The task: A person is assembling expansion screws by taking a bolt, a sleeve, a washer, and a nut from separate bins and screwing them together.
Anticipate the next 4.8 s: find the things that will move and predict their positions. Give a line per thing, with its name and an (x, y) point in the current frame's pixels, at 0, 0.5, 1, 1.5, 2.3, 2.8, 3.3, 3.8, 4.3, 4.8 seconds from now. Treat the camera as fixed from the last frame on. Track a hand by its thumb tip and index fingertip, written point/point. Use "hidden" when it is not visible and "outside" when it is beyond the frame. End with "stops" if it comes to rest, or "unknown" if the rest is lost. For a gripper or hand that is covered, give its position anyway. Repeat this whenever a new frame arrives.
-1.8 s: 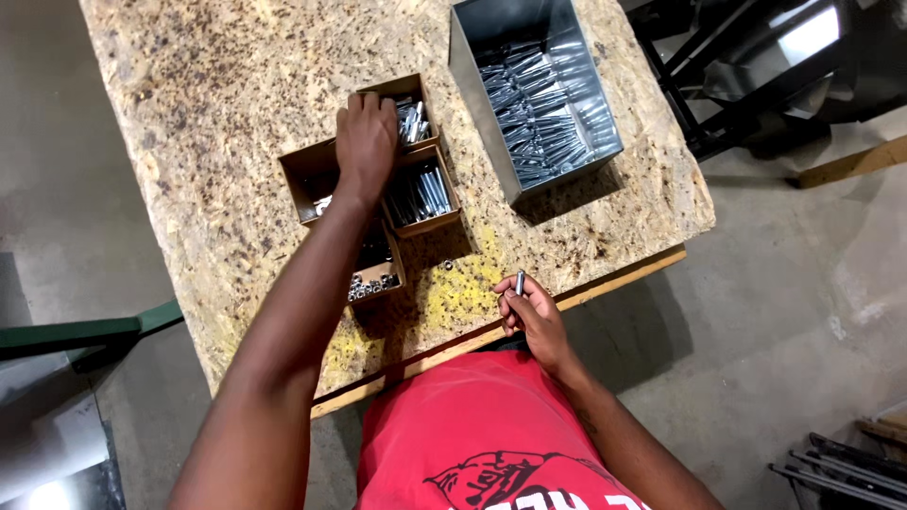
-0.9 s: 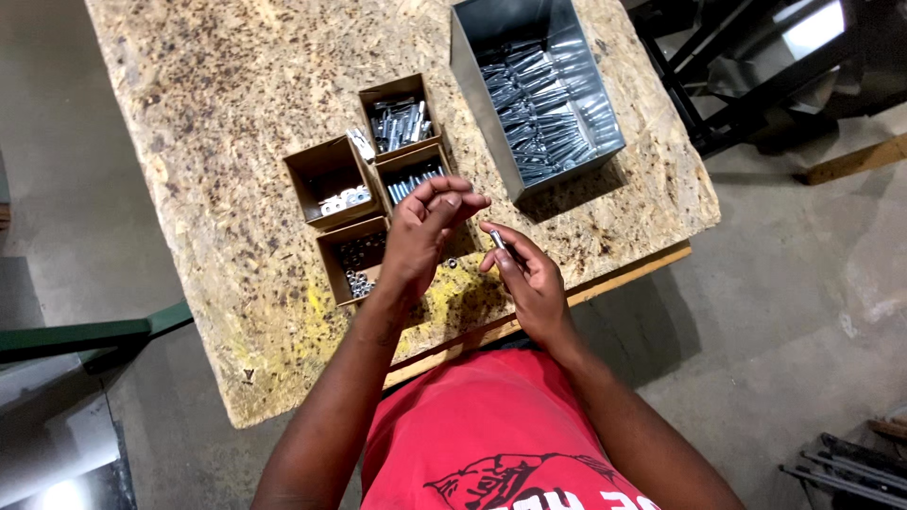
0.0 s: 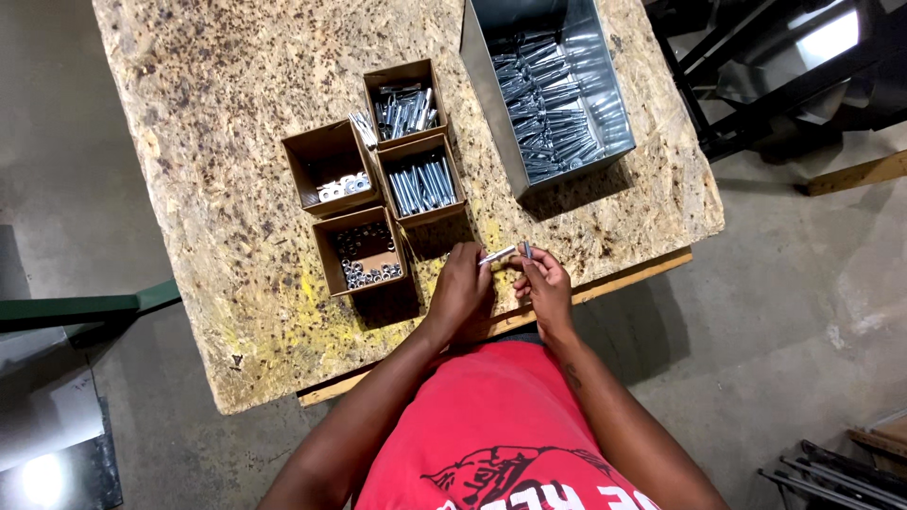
steel bolt: (527, 254) (523, 252) (503, 250) (488, 244) (475, 263) (454, 276) (451, 288) (458, 282) (482, 291) (506, 299)
metal expansion sleeve: (497, 255) (481, 252) (454, 243) (461, 249) (451, 263) (460, 282) (457, 292) (463, 287) (485, 296) (506, 305)
flat steel washer: hidden hidden hidden hidden hidden hidden hidden hidden (457, 296) (504, 289)
left hand: (489, 268)/(482, 261) (491, 258)/(490, 243) (438, 246)/(474, 241) (443, 255)/(469, 241) (442, 249)/(453, 256) (378, 173)/(382, 164) (359, 179)/(358, 178) (369, 185)/(381, 180) (448, 290)/(460, 278) (460, 271)/(458, 251)
right hand: (524, 261)/(521, 250) (506, 256)/(510, 245) (507, 253)/(498, 236) (492, 245)/(485, 228) (471, 262)/(461, 252) (463, 278)/(458, 278) (460, 293)/(458, 289) (466, 286)/(463, 282) (462, 296)/(455, 287) (512, 298)/(506, 292)

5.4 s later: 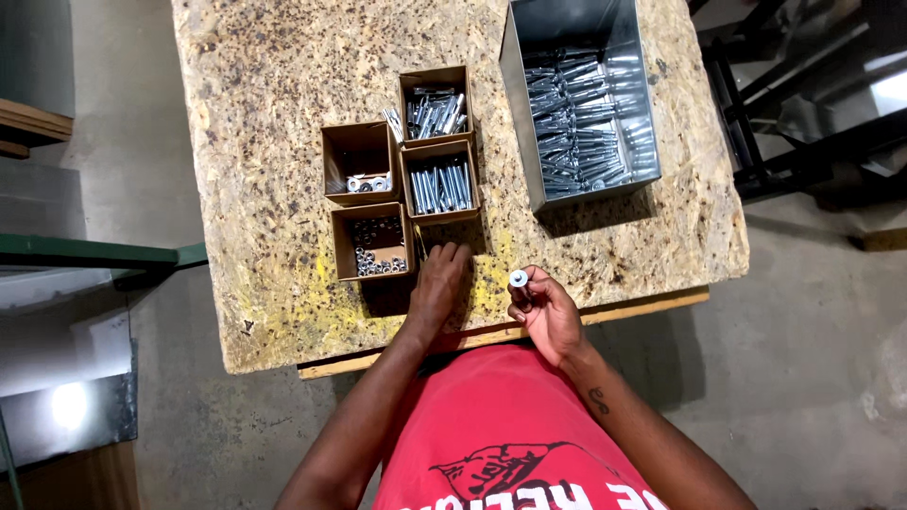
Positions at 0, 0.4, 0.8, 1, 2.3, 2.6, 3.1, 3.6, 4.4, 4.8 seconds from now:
steel bolt: (522, 289) (522, 280) (536, 263) (530, 261) (555, 259) (555, 256) (555, 253) (546, 260) (550, 266) (568, 270)
metal expansion sleeve: (524, 293) (525, 283) (540, 262) (534, 261) (558, 258) (556, 255) (557, 253) (550, 260) (551, 267) (569, 271)
flat steel washer: (519, 279) (514, 270) (519, 261) (517, 261) (544, 260) (545, 255) (548, 253) (540, 259) (541, 266) (557, 267)
small hex nut: (473, 263) (489, 263) (517, 260) (518, 261) (550, 255) (546, 253) (548, 250) (539, 256) (542, 263) (556, 265)
left hand: (460, 272)/(467, 258) (485, 270)/(486, 258) (514, 264)/(512, 253) (510, 263)/(513, 253) (537, 254)/(551, 248) (550, 253)/(541, 241) (544, 244)/(543, 246) (539, 256)/(539, 247) (540, 261)/(538, 255) (557, 268)/(564, 264)
right hand: (528, 286)/(521, 279) (529, 274)/(523, 270) (535, 260)/(530, 255) (532, 259)/(527, 255) (562, 256)/(556, 253) (563, 251)/(558, 248) (563, 246)/(558, 246) (555, 257)/(548, 262) (552, 257)/(560, 278) (561, 258)/(570, 280)

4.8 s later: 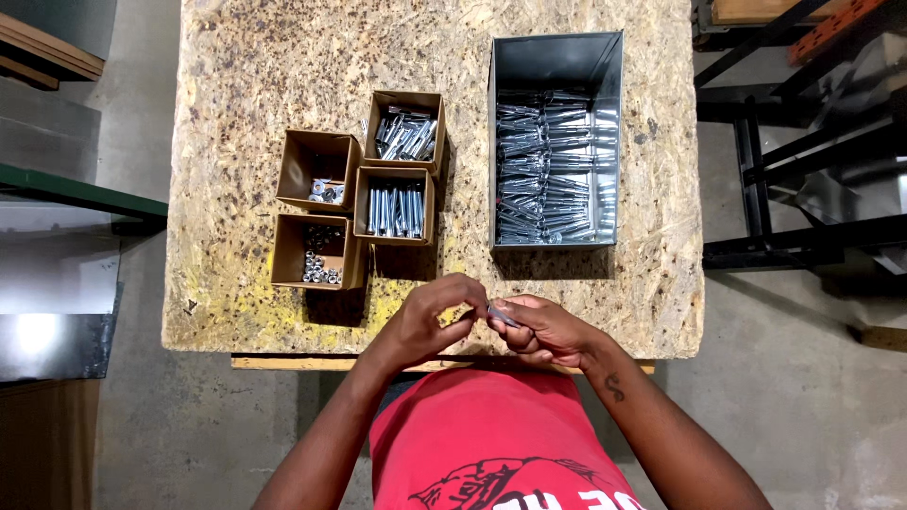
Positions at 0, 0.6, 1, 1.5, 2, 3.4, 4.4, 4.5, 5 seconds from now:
steel bolt: hidden hidden (403, 179) (483, 239) (495, 260) (474, 270) (406, 314) (403, 312) (399, 297)
left hand: (480, 315)/(486, 314) (400, 195)/(396, 189) (406, 179)/(399, 169) (394, 129)/(395, 109) (389, 125)/(403, 118) (467, 285)/(471, 257) (355, 176)/(354, 169) (353, 177)/(355, 177) (343, 163)/(339, 164)
right hand: (498, 302)/(502, 327) (566, 221)/(557, 218) (529, 201)/(524, 185) (480, 256)/(464, 237) (491, 271)/(475, 261) (472, 261)/(456, 251) (410, 314)/(413, 316) (409, 311)/(411, 312) (404, 295)/(405, 296)

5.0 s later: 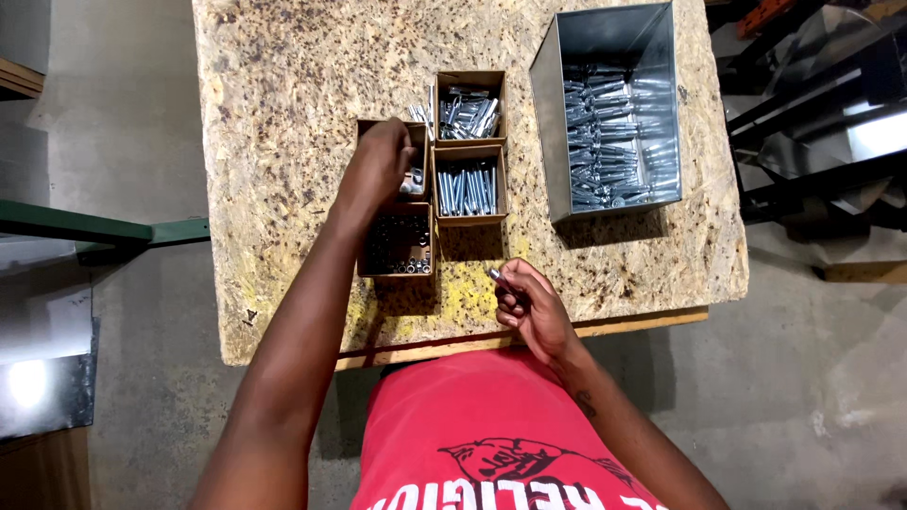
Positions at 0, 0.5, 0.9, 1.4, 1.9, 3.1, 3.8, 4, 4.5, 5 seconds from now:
steel bolt: (499, 279) (486, 282) (487, 301) (490, 313) (498, 310) (571, 276) (593, 264) (592, 266) (591, 263) (588, 272)
metal expansion sleeve: (506, 286) (487, 288) (487, 307) (491, 319) (500, 318) hidden (597, 267) (596, 268) (595, 266) (597, 252)
flat steel washer: hidden (479, 270) (487, 293) (489, 306) (496, 302) (568, 272) (588, 261) (585, 263) (584, 261) (585, 246)
small hex nut: hidden hidden hidden hidden (454, 256) (575, 270) (601, 256) (583, 263) (594, 257) (588, 244)
left hand: (412, 154)/(408, 155) (470, 268)/(472, 258) (436, 242)/(437, 243) (425, 239)/(425, 238) (449, 270)/(448, 257) (591, 271)/(578, 255) (629, 267)/(623, 238) (632, 265)/(627, 238) (614, 258)/(600, 244) (600, 271)/(599, 268)
right hand: (505, 276)/(503, 278) (491, 274)/(486, 274) (493, 289)/(486, 288) (496, 305)/(487, 304) (506, 304)/(497, 298) (575, 272)/(575, 277) (601, 260)/(600, 262) (600, 261)/(599, 265) (599, 257)/(597, 259) (592, 266)/(591, 275)

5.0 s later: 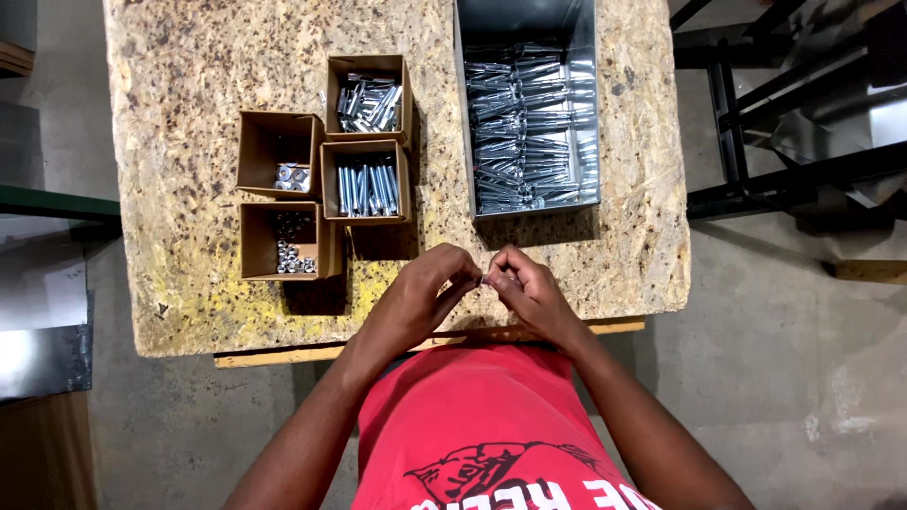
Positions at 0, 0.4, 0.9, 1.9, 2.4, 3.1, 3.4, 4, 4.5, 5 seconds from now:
steel bolt: (486, 279) (496, 242) hidden hidden hidden hidden hidden hidden hidden hidden
steel bolt: hidden hidden hidden (472, 246) (454, 241) (396, 235) (400, 249) (391, 289) (383, 299) (356, 311)
metal expansion sleeve: hidden hidden hidden hidden (386, 126) (364, 208) (402, 258) (393, 300) (385, 310) (358, 317)
left hand: (476, 283)/(475, 281) (430, 227)/(431, 217) (371, 179)/(369, 171) (376, 105)/(378, 103) (368, 136)/(381, 91) (352, 213)/(347, 177) (345, 223)/(355, 209) (343, 158)/(347, 145) (319, 171)/(310, 161) (325, 304)/(327, 294)
right hand: (489, 273)/(491, 282) (498, 233)/(485, 246) (541, 173)/(537, 159) (469, 261)/(455, 261) (458, 249)/(442, 233) (397, 251)/(393, 224) (406, 249)/(404, 241) (397, 296)/(398, 284) (388, 305)/(389, 293) (361, 308)/(360, 297)

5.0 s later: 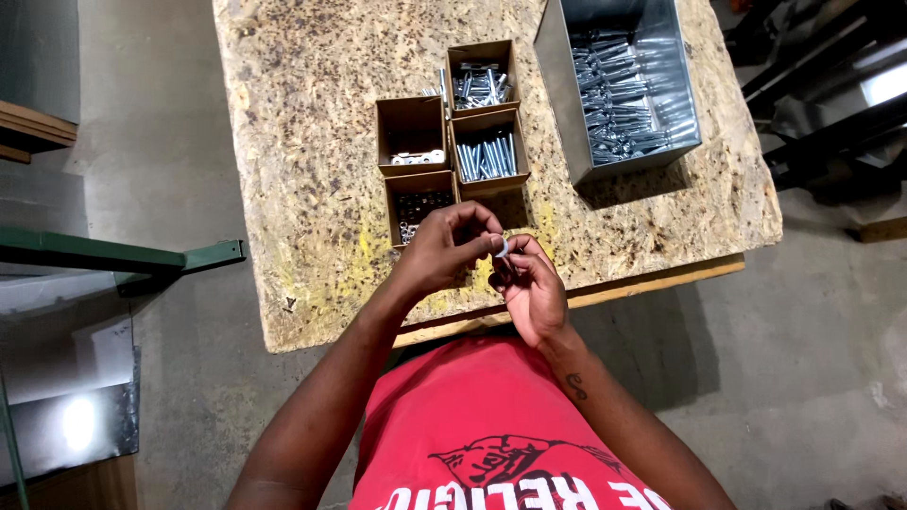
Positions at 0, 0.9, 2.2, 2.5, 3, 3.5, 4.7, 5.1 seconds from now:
steel bolt: (506, 261) (519, 270) (550, 244) (578, 224) (599, 206) (617, 190) (633, 205) (637, 203)
metal expansion sleeve: (509, 266) (520, 274) (554, 248) (581, 229) (604, 208) (623, 191) (636, 204) (639, 202)
flat steel washer: (502, 246) (515, 256) (543, 238) (571, 218) (592, 203) (610, 187) (619, 210) (625, 206)
small hex nut: hidden hidden (553, 225) (586, 201) (619, 177) (611, 181) (615, 213) hidden
left hand: (500, 240)/(497, 234) (435, 220)/(443, 206) (560, 231)/(555, 218) (594, 208)/(583, 197) (622, 183)/(619, 171) (617, 191)/(604, 183) (622, 214)/(611, 213) (638, 191)/(623, 204)
right hand: (512, 256)/(508, 248) (527, 263)/(521, 253) (557, 244)/(553, 237) (587, 224)/(584, 220) (605, 201)/(599, 198) (620, 185)/(614, 185) (641, 202)/(633, 203) (630, 201)/(621, 200)

